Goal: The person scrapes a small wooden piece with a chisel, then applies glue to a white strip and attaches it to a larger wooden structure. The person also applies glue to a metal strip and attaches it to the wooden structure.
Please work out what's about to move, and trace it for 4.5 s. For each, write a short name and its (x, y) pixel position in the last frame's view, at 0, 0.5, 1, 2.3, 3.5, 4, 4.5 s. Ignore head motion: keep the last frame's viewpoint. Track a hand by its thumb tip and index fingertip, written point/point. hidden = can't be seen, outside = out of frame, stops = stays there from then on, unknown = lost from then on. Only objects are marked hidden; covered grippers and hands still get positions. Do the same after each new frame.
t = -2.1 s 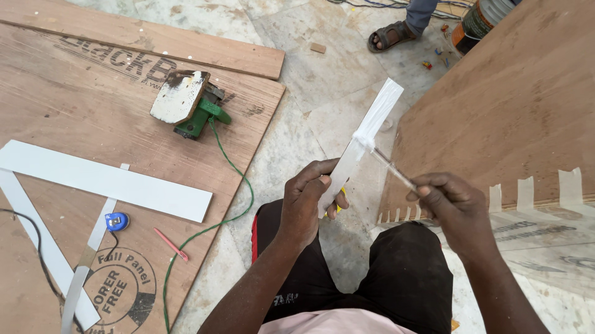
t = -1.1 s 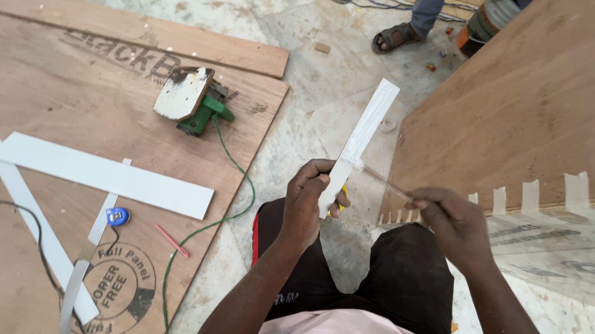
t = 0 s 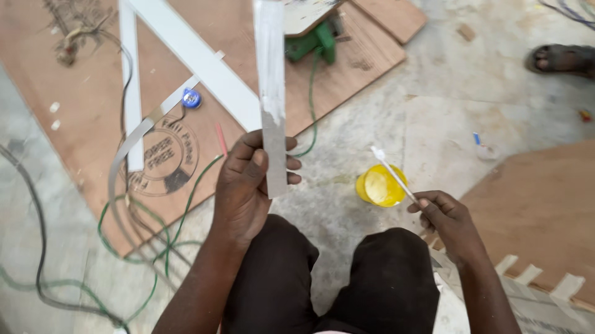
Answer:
long white laminate strip: (272, 97) outside outside hidden hidden hidden outside
thin metal glue rod: (398, 180) (417, 169) (393, 181) hidden hidden hidden hidden
left hand: (259, 153)/(275, 136) outside outside unknown
right hand: (421, 204)/(416, 200) (434, 175)/(435, 170) (372, 160)/(378, 154) outside outside outside outside

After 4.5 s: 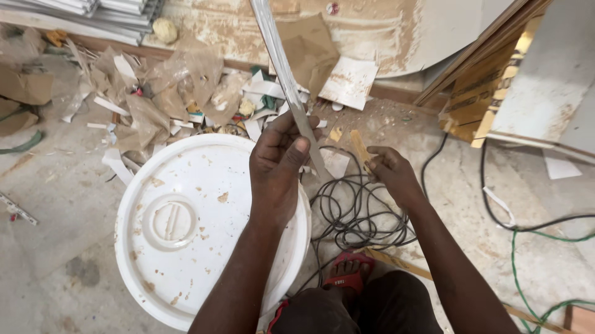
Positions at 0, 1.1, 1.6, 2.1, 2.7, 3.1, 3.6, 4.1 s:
long white laminate strip: (286, 82) outside outside outside outside outside outside outside
small white and gold laminate scrap: (362, 151) hidden outside outside outside outside outside outside
left hand: (306, 142)/(300, 111) outside outside outside outside outside outside outside
right hand: (371, 163)/(369, 154) outside outside outside outside outside outside outside

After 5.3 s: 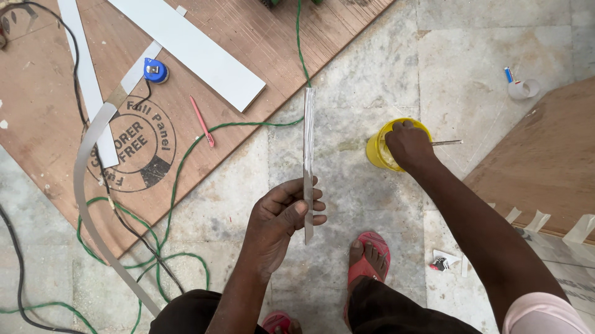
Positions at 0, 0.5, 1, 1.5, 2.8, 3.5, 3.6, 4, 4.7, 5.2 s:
long white laminate strip: (309, 165) (312, 170) (326, 125) (395, 142) (407, 134) (392, 155) (381, 169) (360, 170) (367, 191) (372, 195)
small white and gold laminate scrap: hidden hidden (419, 158) (451, 182) (468, 171) (434, 167) (426, 171) (435, 184) (395, 204) (393, 185)
left hand: (304, 201)/(312, 182) (309, 206)/(314, 185) (323, 171)/(331, 146) (369, 167)/(384, 158) (379, 185)/(387, 171) (365, 157)/(385, 138) (356, 146)/(378, 126) (338, 139)/(361, 123) (349, 145)/(372, 140) (354, 149)/(375, 143)
right hand: (398, 145)/(398, 145) (389, 148)/(387, 146) (434, 157)/(433, 153) (486, 198)/(484, 192) (489, 197)/(487, 189) (415, 219)/(438, 184) (409, 225)/(431, 187) (449, 216)/(451, 198) (410, 211)/(410, 208) (411, 197)/(411, 191)

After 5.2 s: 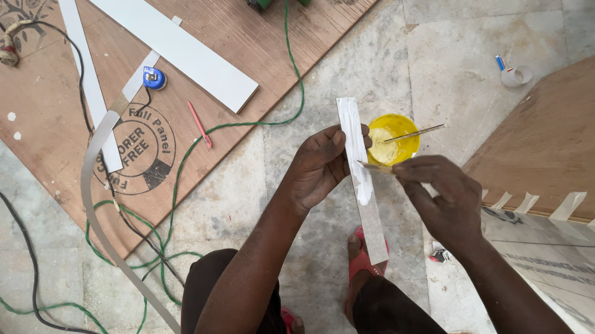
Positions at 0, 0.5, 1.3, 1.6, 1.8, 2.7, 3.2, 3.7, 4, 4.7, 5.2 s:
long white laminate strip: (362, 179) (362, 177) (356, 171) (357, 172) (350, 163) (350, 159) (348, 155) (340, 152) stops
small white and gold laminate scrap: (383, 168) (388, 179) (377, 206) (384, 197) (397, 224) (384, 202) (397, 198) (372, 220) (389, 226) (403, 220) (381, 245)
left hand: (340, 134)/(363, 128) (335, 131)/(360, 125) (336, 127)/(358, 122) (333, 126)/(356, 121) (326, 120)/(350, 116) (324, 118)/(346, 113) (323, 114)/(345, 110) (318, 111)/(338, 109) stops
right hand: (402, 179)/(400, 173) (399, 190)/(402, 185) (398, 212)/(399, 209) (395, 208)/(400, 204) (411, 225)/(416, 223) (396, 213)/(404, 208) (414, 212)/(420, 206) (392, 234)/(393, 227) (406, 234)/(411, 229) (420, 229)/(428, 226) (410, 242)/(411, 238)

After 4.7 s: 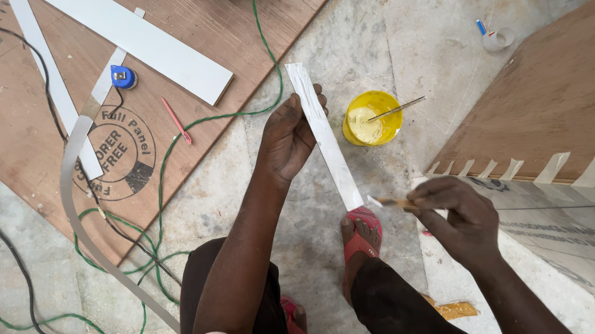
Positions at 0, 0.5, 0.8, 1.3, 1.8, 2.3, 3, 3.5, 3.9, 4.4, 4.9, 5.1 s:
long white laminate strip: (324, 137) (325, 140) (337, 166) (354, 183) (367, 172) (365, 168) (366, 174) (364, 179) (362, 181) (361, 180) (361, 171) (361, 173)
small white and gold laminate scrap: (395, 203) (374, 230) (433, 161) (397, 148) (402, 135) (413, 150) (403, 143) (440, 99) (415, 125) (416, 121) (396, 163) (391, 163)
left hand: (294, 100)/(316, 90) (297, 102)/(320, 92) (321, 125)/(349, 119) (345, 140)/(362, 140) (354, 161)/(375, 145) (349, 157)/(371, 137) (349, 166)/(373, 147) (348, 170)/(371, 153) (347, 170)/(372, 154) (346, 169)/(371, 153) (343, 160)/(368, 144) (342, 162)/(367, 144)
right hand: (413, 211)/(420, 208) (403, 225)/(404, 221) (443, 169)/(433, 168) (410, 155)/(400, 136) (413, 145)/(416, 125) (417, 158)/(432, 150) (411, 148)/(421, 144) (447, 114)/(455, 119) (423, 126)/(436, 129) (426, 122)/(437, 125) (410, 168)/(422, 161) (403, 169)/(412, 160)

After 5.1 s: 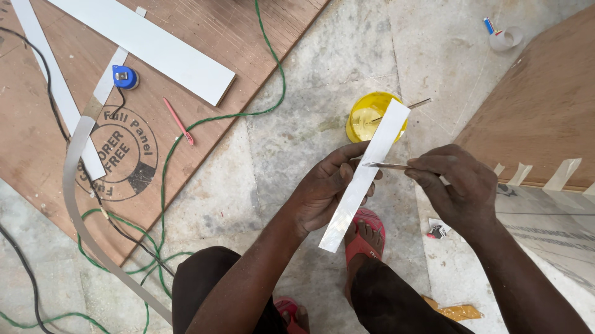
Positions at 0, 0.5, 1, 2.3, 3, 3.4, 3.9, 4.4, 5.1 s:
long white laminate strip: (364, 175) (366, 172) (343, 151) (337, 147) (335, 147) (334, 146) (330, 145) (320, 142) (311, 146)
small white and gold laminate scrap: (395, 166) (397, 159) (402, 138) (411, 141) (407, 144) (424, 130) (414, 120) (410, 116) (380, 113)
left hand: (346, 165)/(372, 146) (345, 163)/(373, 146) (327, 145)/(344, 124) (324, 143)/(339, 122) (321, 144)/(336, 122) (322, 143)/(335, 121) (318, 142)/(329, 121) (308, 140)/(320, 118) (299, 144)/(309, 123)
right hand: (407, 172)/(417, 163) (413, 156)/(423, 152) (414, 146)/(417, 143) (418, 150)/(424, 146) (416, 155)/(417, 155) (432, 124)/(434, 120) (422, 116)/(422, 115) (427, 113)/(427, 110) (389, 111)/(387, 107)

